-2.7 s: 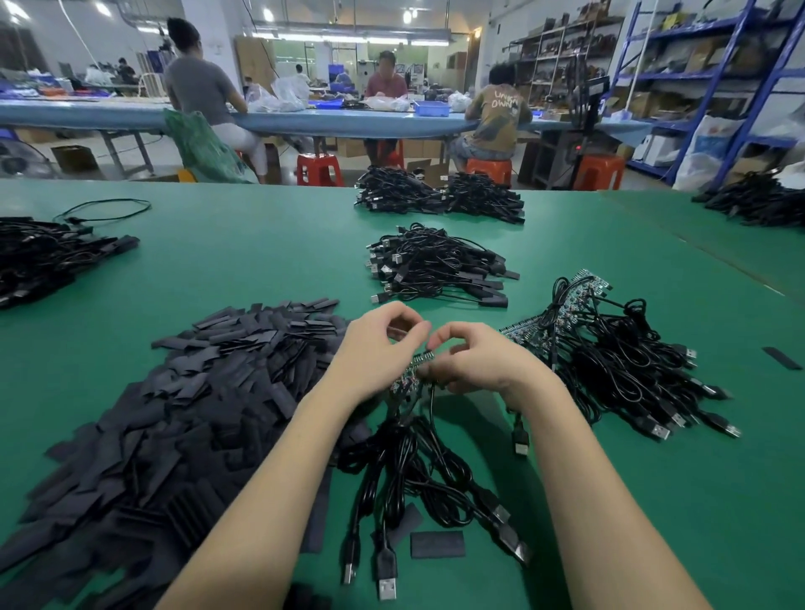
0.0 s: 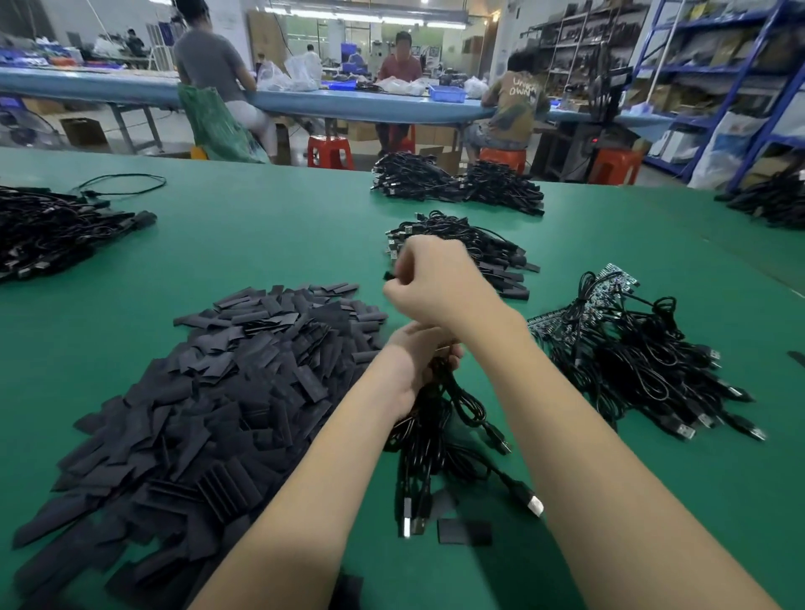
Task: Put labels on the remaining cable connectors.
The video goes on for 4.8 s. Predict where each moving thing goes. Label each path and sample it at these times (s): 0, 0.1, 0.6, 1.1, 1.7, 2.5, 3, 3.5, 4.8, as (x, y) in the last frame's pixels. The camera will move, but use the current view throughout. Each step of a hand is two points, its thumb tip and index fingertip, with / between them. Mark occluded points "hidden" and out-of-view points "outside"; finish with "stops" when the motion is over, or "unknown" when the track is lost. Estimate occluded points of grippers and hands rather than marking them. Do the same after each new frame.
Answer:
coiled black USB cable: (465, 405) (465, 403) (461, 397) (459, 398) (448, 398) (447, 394) (449, 373) (435, 363) (454, 366)
flat black sleeve label: (390, 277) (435, 287) (507, 288) (503, 290) (506, 310) (504, 302) (505, 290) (495, 280) (480, 290)
left hand: (448, 336)/(452, 332) (459, 330)/(458, 325) (463, 324)/(467, 330) (466, 324)/(469, 331) (462, 334)/(470, 332) (461, 330)/(467, 327) (467, 314)/(472, 307) (462, 305)/(465, 298) (471, 308)/(462, 301)
right hand: (396, 283)/(398, 283) (436, 285)/(439, 284) (499, 290)/(499, 276) (492, 295)/(494, 283) (502, 317)/(497, 298) (494, 311)/(494, 293) (496, 292)/(492, 286) (483, 281)/(477, 281) (479, 283)/(479, 264)

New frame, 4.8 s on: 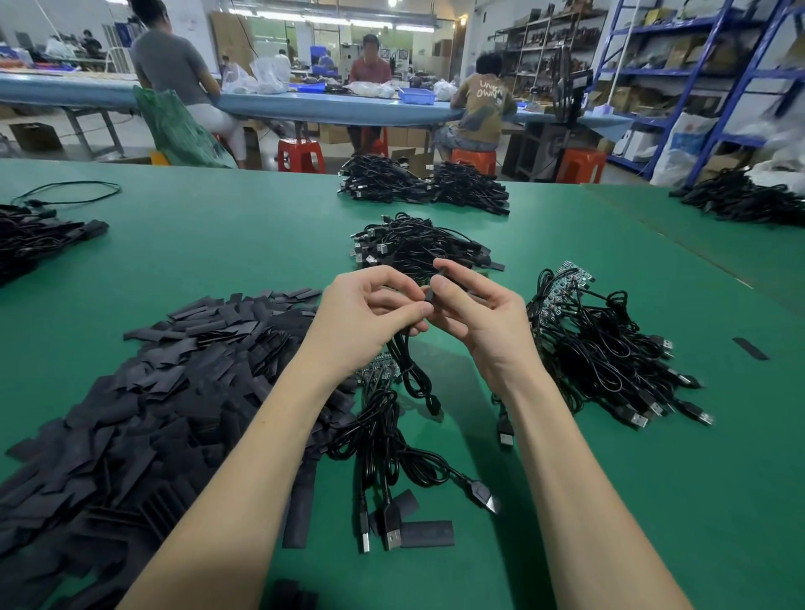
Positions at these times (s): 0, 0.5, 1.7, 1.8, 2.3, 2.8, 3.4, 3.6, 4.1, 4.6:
coiled black USB cable: (411, 370) (414, 367) (426, 277) (426, 279) hidden hidden hidden hidden hidden hidden
coiled black USB cable: hidden hidden hidden hidden hidden (368, 421) (375, 396) (375, 396) (373, 402) (372, 407)
flat black sleeve label: (430, 293) (429, 290) (478, 292) (477, 294) (477, 294) (477, 294) hidden hidden hidden hidden
left hand: (426, 311)/(417, 304) (424, 306)/(417, 299) (412, 279)/(409, 273) (411, 276)/(408, 267) (396, 316)/(389, 314) (404, 323)/(410, 314) (405, 301)/(410, 303) (417, 320)/(413, 315) unknown
right hand: (433, 285)/(433, 266) (435, 284)/(437, 266) (438, 315)/(439, 312) (434, 319)/(431, 316) (391, 348)/(395, 338) (407, 324)/(403, 318) (407, 295)/(411, 289) (411, 294)/(415, 295) (326, 361)/(326, 339) (358, 292)/(366, 288)

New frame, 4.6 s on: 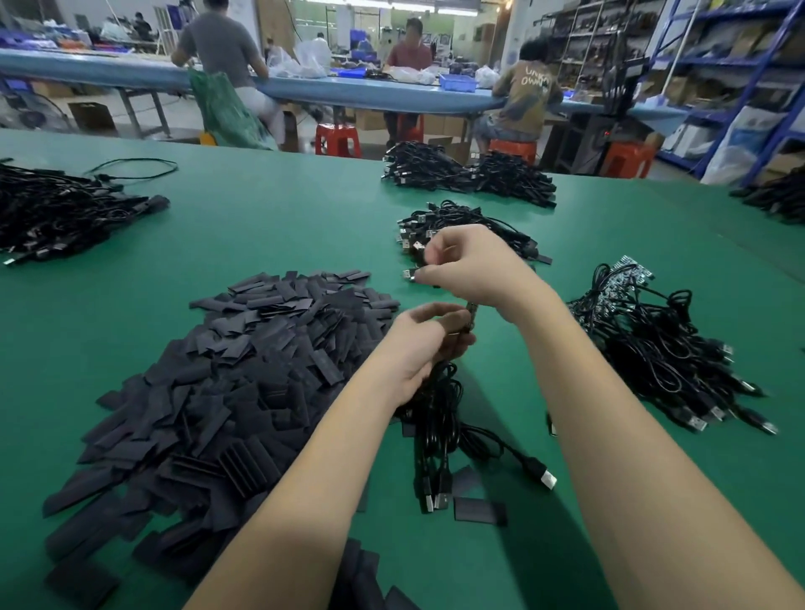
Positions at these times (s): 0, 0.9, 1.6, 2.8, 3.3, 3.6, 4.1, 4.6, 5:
coiled black USB cable: (425, 387) (422, 381) (409, 380) (434, 360) (435, 358) stops
flat black sleeve label: (421, 258) (518, 275) (512, 290) (515, 280) (514, 282) (509, 283) stops
left hand: (467, 319)/(467, 316) (478, 309)/(479, 309) (482, 317)/(466, 307) (482, 310)/(485, 299) (486, 311)/(492, 298) (488, 312)/(493, 298) (492, 309)/(485, 292) (493, 308)/(484, 299) (496, 305)/(490, 294)
right hand: (419, 274)/(429, 270) (504, 273)/(521, 271) (495, 295)/(499, 279) (502, 277)/(497, 280) (507, 278)/(500, 278) (503, 280)/(493, 279) (496, 281)/(489, 281) (512, 272)/(511, 266) (511, 272)/(498, 267)

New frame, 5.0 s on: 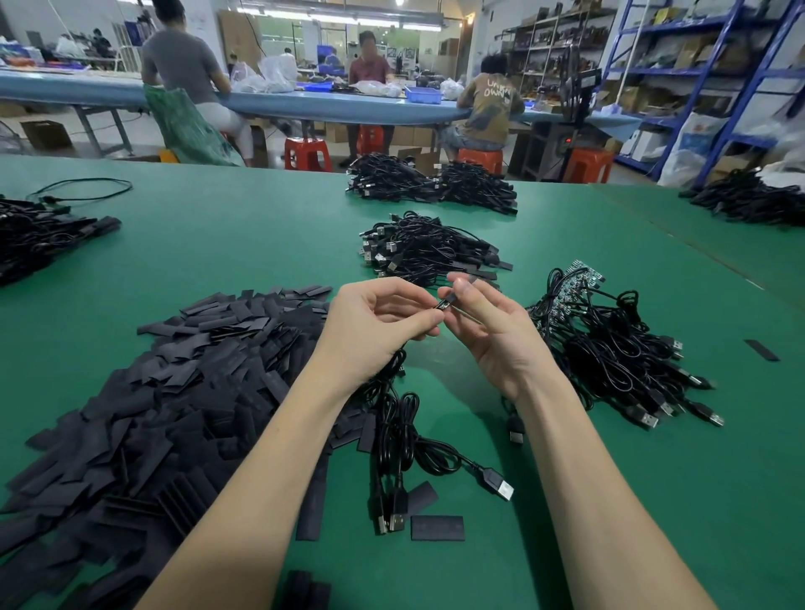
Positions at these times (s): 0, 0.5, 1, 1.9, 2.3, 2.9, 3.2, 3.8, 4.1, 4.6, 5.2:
coiled black USB cable: (386, 371) (385, 375) (385, 370) (387, 369) (392, 368) (441, 270) (442, 288) (431, 289) hidden hidden hidden
coiled black USB cable: hidden hidden hidden hidden hidden hidden hidden (383, 446) (390, 425) (388, 420) (420, 402)
flat black sleeve label: (453, 297) (448, 302) (436, 302) (436, 303) (464, 296) (490, 288) (490, 290) (486, 294) (486, 294) (486, 294) hidden
left hand: (444, 318)/(437, 306) (439, 324)/(437, 314) (437, 319)/(428, 307) (436, 320)/(427, 309) (451, 334)/(434, 318) (434, 273)/(436, 262) (422, 291)/(428, 286) (390, 318)/(391, 322) (411, 315)/(402, 316) (410, 320)/(412, 313) (411, 319)/(408, 312)
right hand: (457, 283)/(447, 278) (451, 290)/(440, 295) (440, 294)/(426, 300) (444, 288)/(445, 274) (465, 284)/(468, 276) (510, 298)/(510, 300) (489, 300)/(487, 300) (382, 363)/(393, 357) (403, 335)/(404, 321) (413, 321)/(411, 316) (423, 298)/(426, 295)

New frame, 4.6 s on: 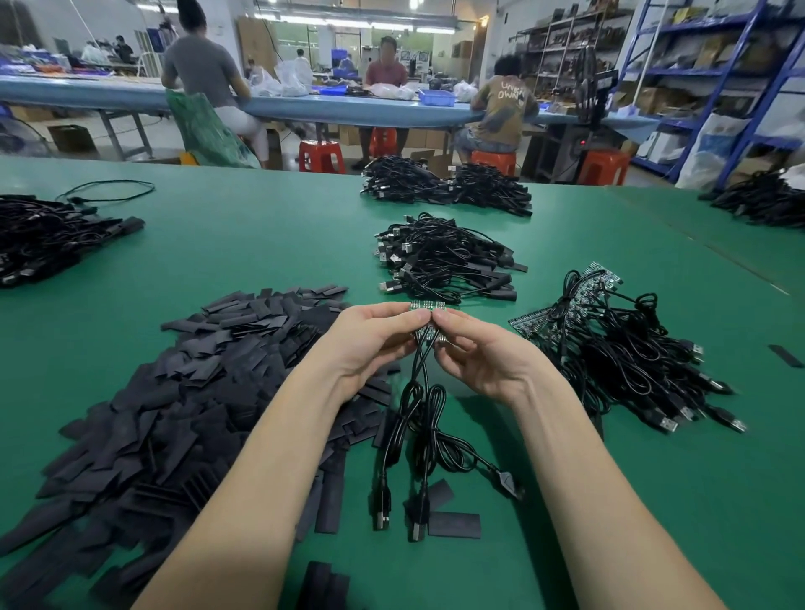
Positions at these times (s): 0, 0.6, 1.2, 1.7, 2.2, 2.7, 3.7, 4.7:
coiled black USB cable: (404, 418) (437, 400) (354, 398) (353, 393) (361, 393) (366, 392) (369, 389) (354, 388)
flat black sleeve label: hidden hidden (385, 365) (386, 360) (426, 303) (438, 305) (463, 281) (456, 316)
left hand: (427, 319)/(428, 313) (427, 318)/(424, 311) (381, 305)/(381, 296) (393, 306)/(391, 301) (412, 306)/(412, 305) (424, 311)/(422, 307) (426, 313)/(430, 311) (419, 325)/(425, 325)
right hand: (431, 320)/(428, 315) (441, 297)/(443, 294) (384, 359)/(383, 353) (393, 357)/(391, 361) (426, 299)/(424, 292) (437, 289)/(435, 286) (458, 286)/(457, 273) (455, 332)/(451, 310)

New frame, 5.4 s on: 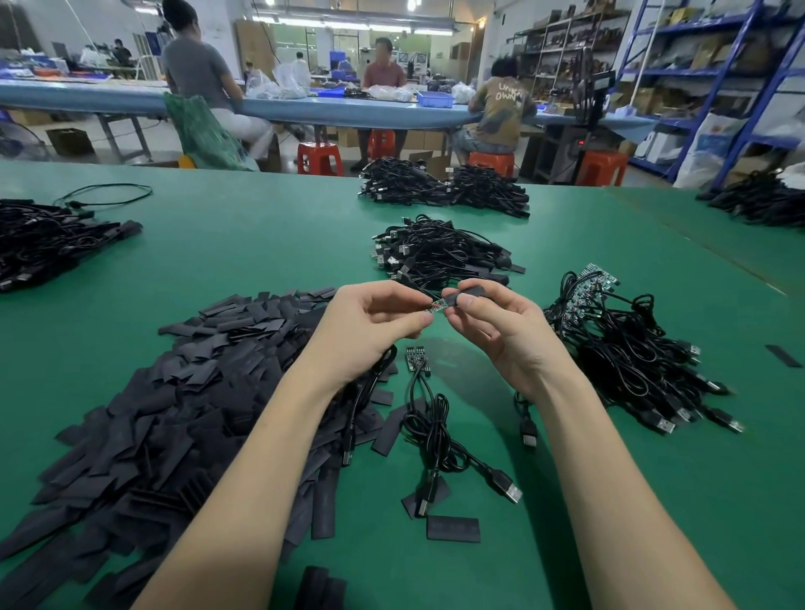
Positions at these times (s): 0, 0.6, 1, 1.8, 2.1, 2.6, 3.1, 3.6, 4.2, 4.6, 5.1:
coiled black USB cable: (366, 384) (374, 382) (370, 385) (389, 385) (393, 383) (395, 382) (421, 356) (412, 310) (445, 255) (447, 258) hidden
flat black sleeve label: (464, 296) (464, 297) (454, 298) (438, 295) (438, 296) (440, 294) (473, 282) (503, 293) hidden hidden hidden
left hand: (431, 320)/(430, 306) (432, 319)/(438, 308) (432, 321)/(435, 307) (435, 315)/(429, 308) (440, 312)/(433, 304) (438, 313)/(430, 304) (449, 351)/(443, 338) (415, 316)/(423, 302) (444, 258)/(446, 253) (432, 263)/(432, 258) (421, 309)/(423, 311)
right hand: (459, 301)/(458, 288) (460, 294)/(454, 291) (448, 296)/(441, 295) (442, 285)/(443, 274) (443, 285)/(444, 273) (444, 285)/(442, 274) (480, 272)/(484, 259) (416, 322)/(414, 330) (425, 335)/(423, 340) (427, 336)/(423, 341) (407, 363)/(426, 358)

